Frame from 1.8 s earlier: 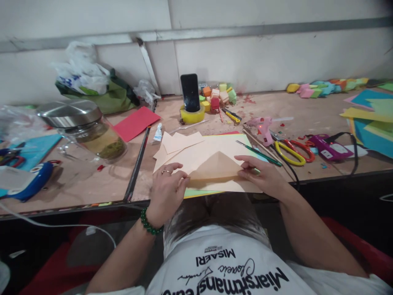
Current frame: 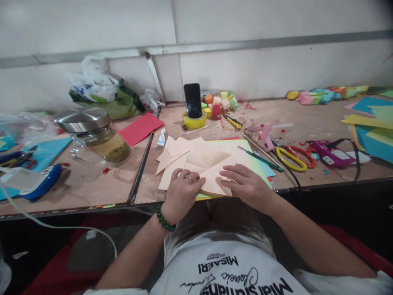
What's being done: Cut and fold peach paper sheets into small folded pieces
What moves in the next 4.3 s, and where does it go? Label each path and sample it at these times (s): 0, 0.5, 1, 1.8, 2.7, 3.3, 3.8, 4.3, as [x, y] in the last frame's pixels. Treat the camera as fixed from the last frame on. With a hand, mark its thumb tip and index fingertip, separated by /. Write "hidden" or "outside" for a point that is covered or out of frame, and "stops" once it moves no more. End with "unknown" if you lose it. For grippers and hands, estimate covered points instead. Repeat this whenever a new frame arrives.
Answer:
left hand: [197, 181]/[205, 180] [203, 197]/[204, 190] [203, 195]/[205, 187] [202, 194]/[204, 188] [203, 194]/[206, 187] [208, 196]/[211, 188] [212, 203]/[211, 192] [213, 204]/[212, 192]
right hand: [230, 182]/[221, 183] [221, 179]/[220, 182] [213, 175]/[217, 181] [212, 173]/[219, 177] [213, 173]/[219, 177] [215, 181]/[218, 167] [234, 171]/[228, 166] [232, 180]/[222, 183]

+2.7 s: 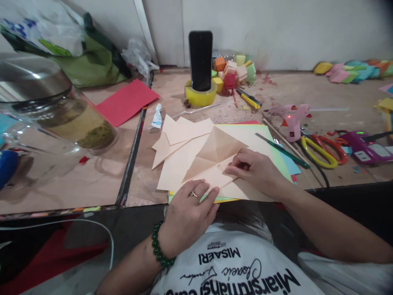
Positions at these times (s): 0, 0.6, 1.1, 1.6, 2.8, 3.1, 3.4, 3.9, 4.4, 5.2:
peach origami paper square: [216, 158] [213, 158] [218, 157] [217, 158] [215, 160] [217, 160] [220, 157] [225, 160] [229, 157] [222, 160]
left hand: [216, 199]/[220, 189] [222, 201]/[226, 190] [226, 208]/[225, 194] [226, 209]/[225, 194] [219, 206]/[220, 194] [218, 200]/[218, 196] [221, 191]/[221, 183] [215, 183]/[216, 187] [225, 200]/[228, 185] [225, 213]/[229, 196]
right hand: [224, 167]/[232, 172] [227, 177]/[231, 159] [252, 165]/[243, 159] [249, 178]/[236, 180] [232, 176]/[220, 172] [253, 171]/[235, 158] [243, 173]/[237, 171] [248, 173]/[236, 165] [239, 190]/[230, 190] [232, 167]/[237, 170]

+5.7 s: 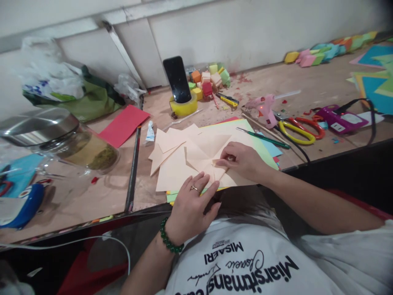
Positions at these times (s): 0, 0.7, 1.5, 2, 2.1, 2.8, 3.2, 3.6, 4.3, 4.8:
left hand: [217, 201]/[219, 183] [214, 199]/[219, 184] [216, 199]/[222, 184] [215, 199]/[221, 188] [215, 199]/[222, 188] [216, 198]/[221, 191] [217, 198]/[221, 194] [223, 199]/[228, 179] [221, 200]/[223, 184] [219, 203]/[222, 188]
right hand: [215, 160]/[224, 162] [216, 160]/[224, 162] [218, 171]/[215, 145] [220, 161]/[228, 163] [220, 160]/[228, 163] [220, 163]/[221, 156] [228, 162]/[224, 138] [234, 155]/[231, 144] [221, 174]/[227, 172] [243, 153]/[246, 153]

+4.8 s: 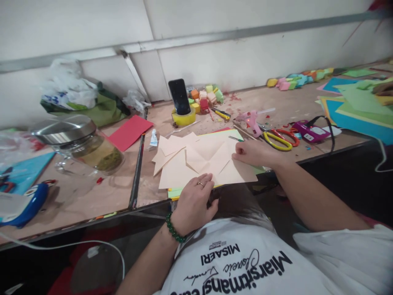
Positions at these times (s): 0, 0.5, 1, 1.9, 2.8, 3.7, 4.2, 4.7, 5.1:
left hand: [215, 199]/[218, 185] [218, 179]/[216, 172] [198, 174]/[205, 169] [210, 192]/[212, 180] [210, 192]/[213, 180] [210, 192]/[211, 178] [210, 192]/[213, 180] [209, 192]/[211, 180] [209, 192]/[212, 177]
right hand: [235, 156]/[238, 157] [224, 164]/[223, 167] [222, 170]/[220, 175] [218, 163]/[220, 167] [211, 162]/[216, 164] stops

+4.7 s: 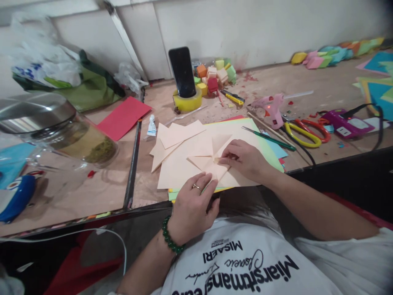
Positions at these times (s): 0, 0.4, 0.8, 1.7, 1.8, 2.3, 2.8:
right hand: [218, 160]/[224, 161] [218, 160]/[223, 160] [219, 159]/[224, 161] [242, 148]/[234, 141] [235, 153]/[230, 145] [235, 155]/[231, 147] [232, 159]/[230, 148]

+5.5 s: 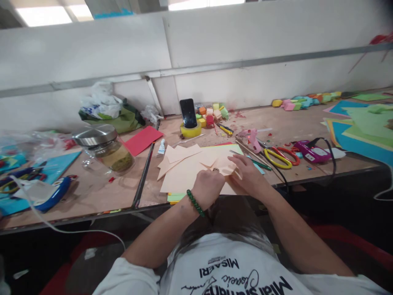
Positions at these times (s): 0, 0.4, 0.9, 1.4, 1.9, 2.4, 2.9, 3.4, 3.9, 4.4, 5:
peach origami paper square: [220, 166] [212, 177] [209, 172] stops
left hand: [215, 179]/[216, 182] [200, 178]/[204, 175] [205, 200]/[210, 191] [206, 202]/[210, 191] [204, 200]/[211, 187] [205, 202]/[212, 191] [207, 203]/[213, 192] [213, 203]/[217, 188] [213, 202]/[215, 194] [215, 200]/[217, 190] [218, 201]/[218, 187]
right hand: [233, 173]/[225, 159] [225, 179]/[218, 182] [229, 188]/[223, 189] [219, 179]/[221, 182] [214, 174]/[221, 178] [214, 175]/[220, 178] [215, 176]/[220, 178] [215, 178]/[217, 170] [223, 179]/[222, 167] [226, 175]/[225, 168] [237, 173]/[229, 170]

